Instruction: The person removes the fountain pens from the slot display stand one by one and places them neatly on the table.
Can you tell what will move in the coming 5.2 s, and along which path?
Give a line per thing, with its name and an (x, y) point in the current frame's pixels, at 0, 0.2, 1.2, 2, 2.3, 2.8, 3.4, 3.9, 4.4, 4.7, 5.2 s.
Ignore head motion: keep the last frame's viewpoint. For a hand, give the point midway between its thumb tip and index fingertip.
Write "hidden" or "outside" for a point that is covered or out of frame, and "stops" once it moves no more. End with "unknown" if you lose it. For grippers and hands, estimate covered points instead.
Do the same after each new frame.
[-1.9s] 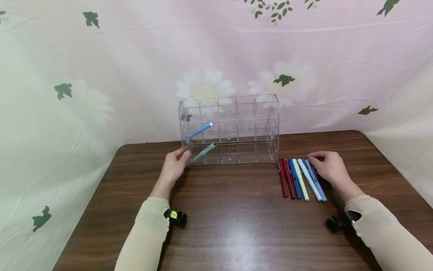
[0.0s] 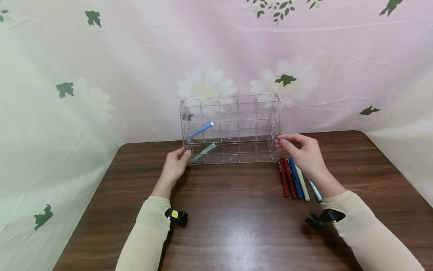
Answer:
sage green fountain pen: (204, 153) (204, 153) (204, 153) (204, 153) (204, 153) (203, 152) (205, 151) (216, 145) (225, 142) (233, 142) (245, 147)
right hand: (283, 140) (276, 140) (249, 138) (228, 142) (223, 142) (216, 144) (219, 142) (232, 136) (242, 132) (251, 132) (263, 135)

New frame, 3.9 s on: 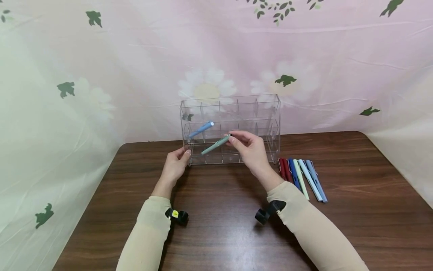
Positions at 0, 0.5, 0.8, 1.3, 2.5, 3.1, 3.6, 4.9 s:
sage green fountain pen: (216, 145) (225, 142) (233, 143) (245, 147) (278, 161) (295, 164) (310, 169) (328, 181)
right hand: (232, 136) (242, 132) (251, 132) (263, 135) (290, 136) (304, 138) (316, 143) (326, 158)

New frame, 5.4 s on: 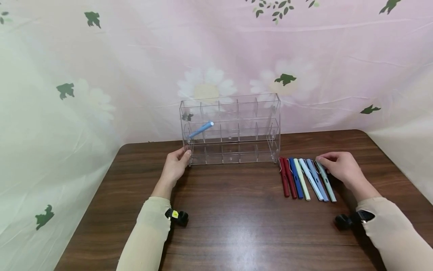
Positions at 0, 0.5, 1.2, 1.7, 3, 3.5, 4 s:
right hand: (324, 159) (325, 159) (324, 150) (312, 145) (275, 139) (262, 136) (248, 129)

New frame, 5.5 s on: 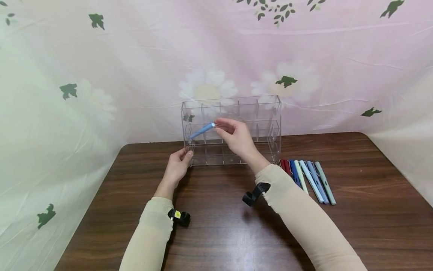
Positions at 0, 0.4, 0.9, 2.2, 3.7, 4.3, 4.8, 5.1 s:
sky blue fountain pen: (202, 131) (202, 131) (203, 130) (223, 121) (260, 136) (280, 145) (294, 152) (302, 156)
right hand: (218, 125) (212, 124) (213, 122) (242, 104) (272, 113) (292, 121) (303, 127) (312, 131)

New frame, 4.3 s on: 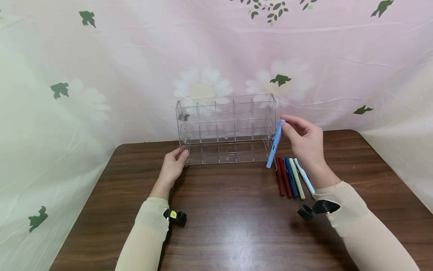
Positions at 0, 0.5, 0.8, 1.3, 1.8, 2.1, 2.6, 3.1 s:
sky blue fountain pen: (275, 144) (288, 151) (296, 154) (309, 161) (326, 169) (329, 174) (331, 179) (326, 180)
right hand: (286, 119) (297, 125) (306, 130) (320, 137) (331, 143) (334, 149) (331, 155) (328, 159)

